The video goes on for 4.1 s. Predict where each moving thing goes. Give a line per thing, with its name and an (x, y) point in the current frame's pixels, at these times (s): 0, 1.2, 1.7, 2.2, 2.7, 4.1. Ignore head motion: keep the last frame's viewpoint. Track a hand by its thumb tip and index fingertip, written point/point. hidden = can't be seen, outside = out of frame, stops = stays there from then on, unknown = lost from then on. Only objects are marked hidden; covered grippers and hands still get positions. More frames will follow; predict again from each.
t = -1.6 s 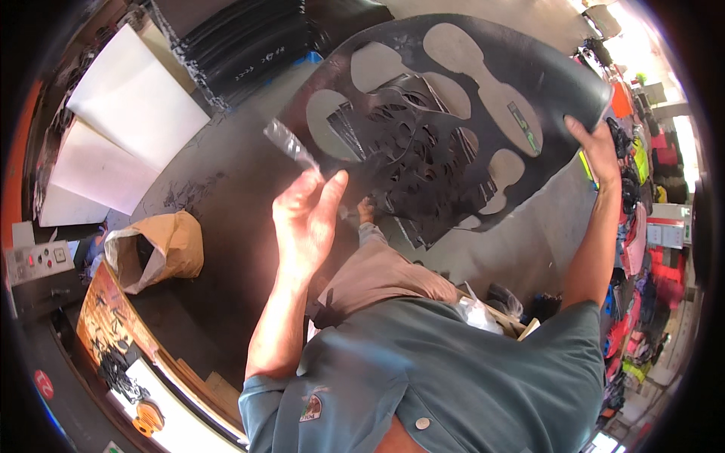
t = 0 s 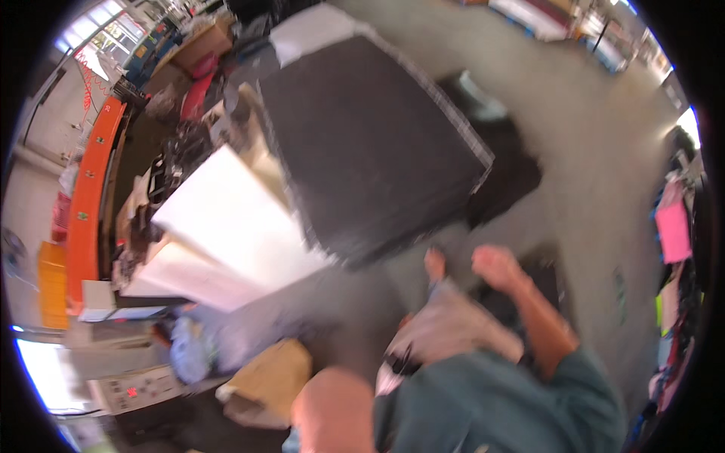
large black rubber sheet: (368, 142) (368, 142) (350, 135) (364, 151) (379, 173) (404, 331)
right hand: (475, 257)/(474, 255) (331, 54)/(338, 43) (329, 50)/(338, 43) (328, 73)/(341, 74) (441, 178)/(455, 163) outside

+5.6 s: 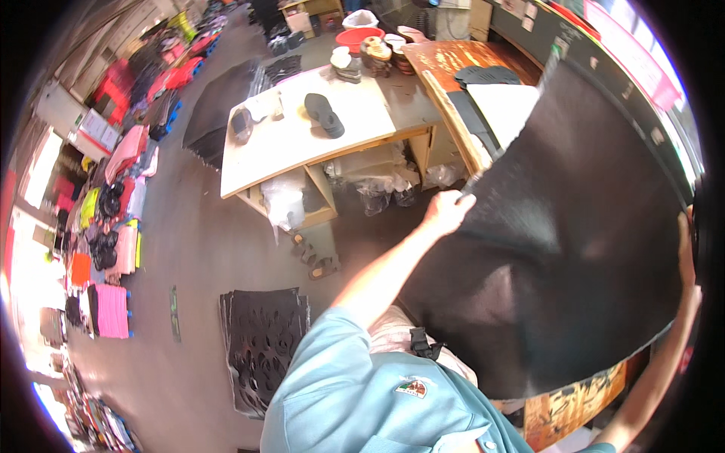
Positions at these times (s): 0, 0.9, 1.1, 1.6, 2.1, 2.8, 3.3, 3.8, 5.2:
large black rubber sheet: (555, 243) (546, 236) (535, 232) (544, 215) (534, 219) (543, 207) (539, 203) (544, 209) (544, 209)
orange sole-shaped cutting die: (611, 307) (611, 307) (611, 307) (611, 307) (611, 307) (611, 307) (611, 307) (610, 306) (551, 131)
left hand: (474, 198)/(462, 206) (484, 149)/(475, 155) (476, 138)/(469, 144) (544, 110)/(532, 110) (513, 118)/(504, 115) (537, 111)/(535, 109) (532, 110)/(532, 105) (519, 182)/(541, 166) (509, 119)/(517, 112)
right hand: (690, 224)/(696, 207) (547, 362)/(542, 373) (542, 359)/(546, 365) (611, 286)/(607, 294) (579, 303)/(578, 309) (610, 288)/(612, 300) (610, 281)/(611, 292) (605, 282)/(618, 292) (522, 144)/(548, 150)

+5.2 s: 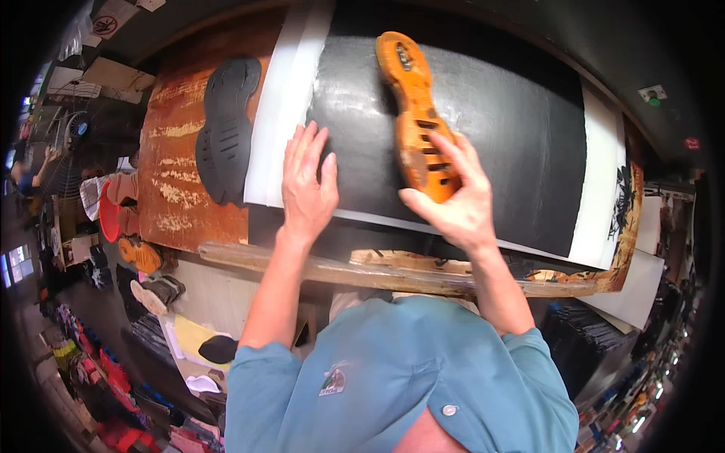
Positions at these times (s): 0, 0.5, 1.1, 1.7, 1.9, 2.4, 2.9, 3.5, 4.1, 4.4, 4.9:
orange sole-shaped cutting die: (417, 116) (359, 97) (345, 103) (338, 149) (338, 149) (338, 149) (338, 149) (338, 149) (413, 288) (420, 285) (431, 302)
wooden sliding press tray with white cutting board: (413, 153) (413, 153) (413, 153) (438, 159) (457, 177) (463, 201) (461, 194) (398, 309) stops
black slotted rubber sole: hidden hidden hidden hidden hidden hidden hidden hidden hidden (408, 308) (287, 292)
left hand: (330, 154)/(322, 128) (324, 159)/(316, 127) (311, 185)/(310, 156) (342, 229)/(336, 237) (349, 228)/(343, 236) (377, 221)/(364, 231) (380, 216)/(365, 225) (369, 325)/(366, 325) (345, 340)/(342, 326) (422, 382)/(398, 339) (263, 340)/(279, 339)
right hand: (409, 195)/(433, 137) (352, 164)/(365, 115) (344, 170)/(368, 123) (638, 203)/(626, 197) (677, 213)/(668, 202) (570, 244)/(569, 253) (568, 237)/(565, 242) (461, 284)/(477, 256) (394, 365)/(414, 292) (419, 362)/(428, 291) (447, 369)/(438, 292)

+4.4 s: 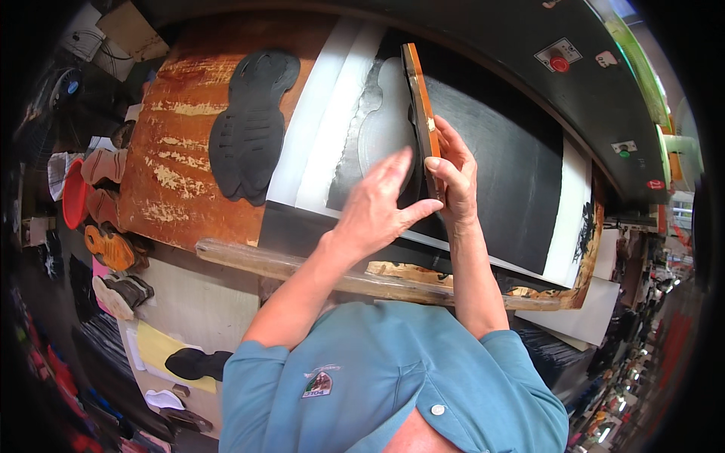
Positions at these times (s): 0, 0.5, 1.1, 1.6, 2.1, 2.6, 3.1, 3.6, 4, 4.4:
orange sole-shaped cutting die: (423, 122) (433, 129) (440, 136) (436, 129) (401, 177) (401, 177) (401, 177) (401, 177) (401, 177) (379, 244)
wooden sliding press tray with white cutting board: (391, 164) (391, 164) (391, 164) (391, 164) (424, 189) (447, 215) (440, 234) (422, 224) (386, 261) (377, 306)
black slotted rubber sole: (412, 142) (304, 128) (247, 126) (233, 130) stops
left hand: (431, 203)/(408, 153) (262, 167)/(275, 177) (232, 172)/(208, 158) (363, 255)/(370, 246) (352, 250)/(355, 249) (341, 233)/(331, 239) (334, 233)/(320, 242) (334, 233)/(318, 242) (331, 304)/(321, 311) (344, 309)/(344, 298)
right hand: (430, 162)/(431, 119) (457, 162)/(438, 121) (419, 192)/(440, 147) (417, 187)/(436, 144) (473, 193)/(498, 172) (620, 253)/(612, 247) (513, 268)/(508, 275) (507, 267)/(503, 273) (460, 296)/(466, 285) (355, 306)/(378, 274)

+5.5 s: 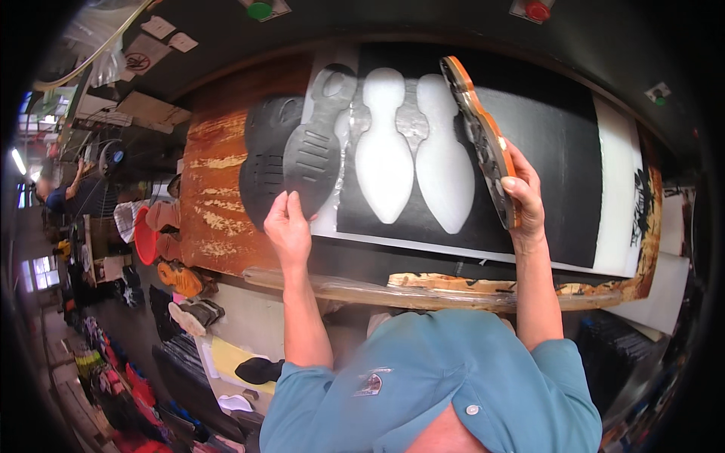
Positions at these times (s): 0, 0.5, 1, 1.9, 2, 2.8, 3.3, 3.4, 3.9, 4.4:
orange sole-shaped cutting die: (483, 142) (504, 141) (501, 148) (523, 235) (523, 235) (523, 235) (523, 235) (523, 235) (492, 276) (517, 312)
wooden sliding press tray with white cutting board: (431, 176) (431, 176) (431, 176) (509, 224) (515, 229) (507, 213) (494, 225) (485, 231) (458, 286) (458, 286)
black slotted rubber sole: (317, 142) (273, 154) (274, 298) stops
left hand: (291, 192)/(301, 194) (264, 190)/(249, 181) (365, 188)/(362, 176) (410, 250)/(405, 257) (417, 250)/(408, 259) (407, 208)/(394, 215) (414, 261)/(403, 273) (414, 281)/(404, 293) (452, 299)/(457, 283) (508, 341)/(508, 317)
right hand: (507, 181)/(490, 137) (491, 203)/(509, 156) (489, 204)/(503, 159) (675, 240)/(667, 235) (688, 232)/(681, 227) (601, 226)/(598, 233) (592, 263)/(587, 266) (594, 274)/(586, 278) (463, 309)/(490, 262) (516, 334)/(525, 278)

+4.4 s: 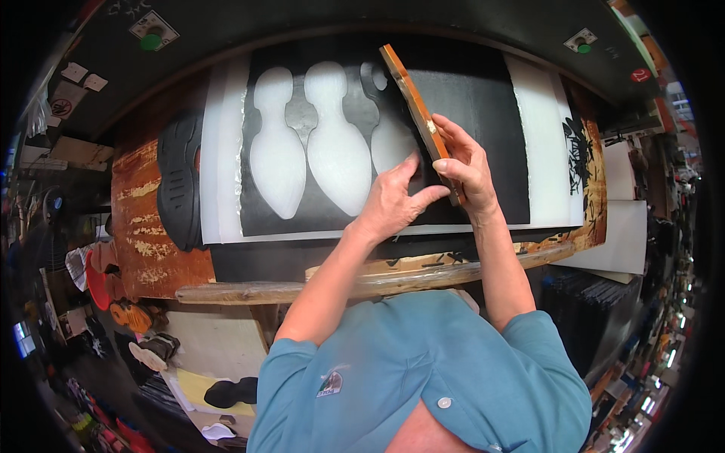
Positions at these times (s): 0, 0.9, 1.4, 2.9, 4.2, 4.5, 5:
orange sole-shaped cutting die: (421, 122) (456, 118) (460, 122) (451, 167) (451, 167) (451, 167) (478, 254)
wooden sliding press tray with white cutting board: (368, 164) (368, 164) (368, 164) (414, 185) (411, 200) (393, 255) (393, 255)
black slotted rubber sole: (408, 130) (325, 192) (161, 181) hidden (283, 371) stops
left hand: (436, 184)/(427, 161) (273, 238)/(279, 235) (154, 212)/(157, 209) (370, 249)/(365, 250) (370, 262)/(358, 274) (402, 297)/(396, 301) (437, 282)/(433, 258)
right hand: (438, 161)/(431, 117) (470, 162)/(448, 120) (470, 170)/(466, 123) (619, 149)/(610, 151) (532, 235)/(528, 237) (481, 258)/(498, 227) (482, 307)/(485, 252)

